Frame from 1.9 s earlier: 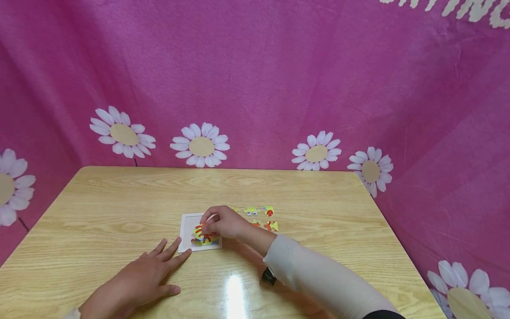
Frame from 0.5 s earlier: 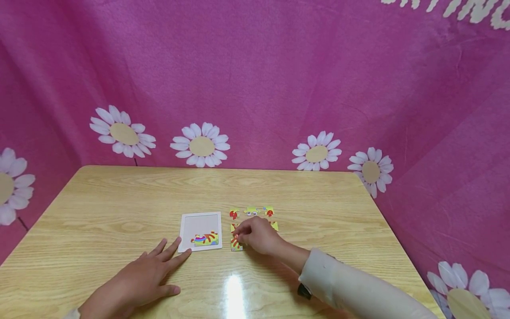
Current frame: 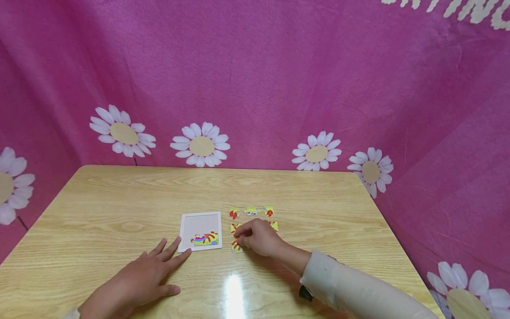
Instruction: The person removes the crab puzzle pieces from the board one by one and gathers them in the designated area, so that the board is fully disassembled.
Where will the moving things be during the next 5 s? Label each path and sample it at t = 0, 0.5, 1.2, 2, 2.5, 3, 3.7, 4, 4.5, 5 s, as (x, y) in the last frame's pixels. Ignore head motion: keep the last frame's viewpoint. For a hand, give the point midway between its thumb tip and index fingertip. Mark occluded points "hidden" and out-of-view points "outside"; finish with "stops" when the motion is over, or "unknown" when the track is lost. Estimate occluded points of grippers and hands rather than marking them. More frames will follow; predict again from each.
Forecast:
puzzle piece with rainbow stripes: (200, 239) (200, 239) (200, 239) (200, 239) (199, 240) (200, 240) (204, 238) (204, 236) (213, 233) (234, 231)
right hand: (240, 237) (239, 234) (216, 233) (212, 237) (212, 237) (213, 237) (212, 237) (212, 234) (223, 230) (242, 233)

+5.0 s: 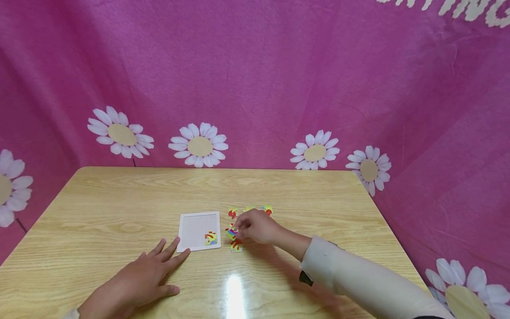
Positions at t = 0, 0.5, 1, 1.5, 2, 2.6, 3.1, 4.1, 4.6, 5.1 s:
puzzle piece with rainbow stripes: (233, 230) (248, 237) (254, 244) stops
right hand: (240, 232) (256, 235) (260, 238) (261, 238) (260, 238) (252, 230) (235, 227) (216, 235) (217, 233) (220, 230)

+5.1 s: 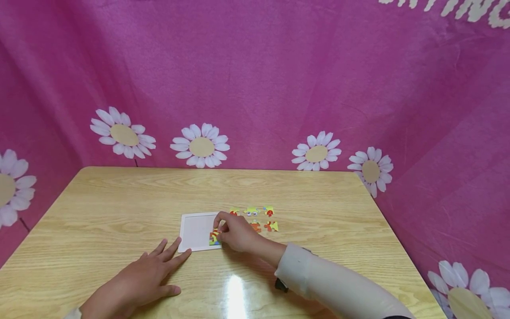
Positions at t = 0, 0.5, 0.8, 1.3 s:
yellow crab-leg puzzle piece with blue corner: (215, 237) (234, 237) (249, 236) hidden
right hand: (221, 230) (240, 227) (254, 228) unknown

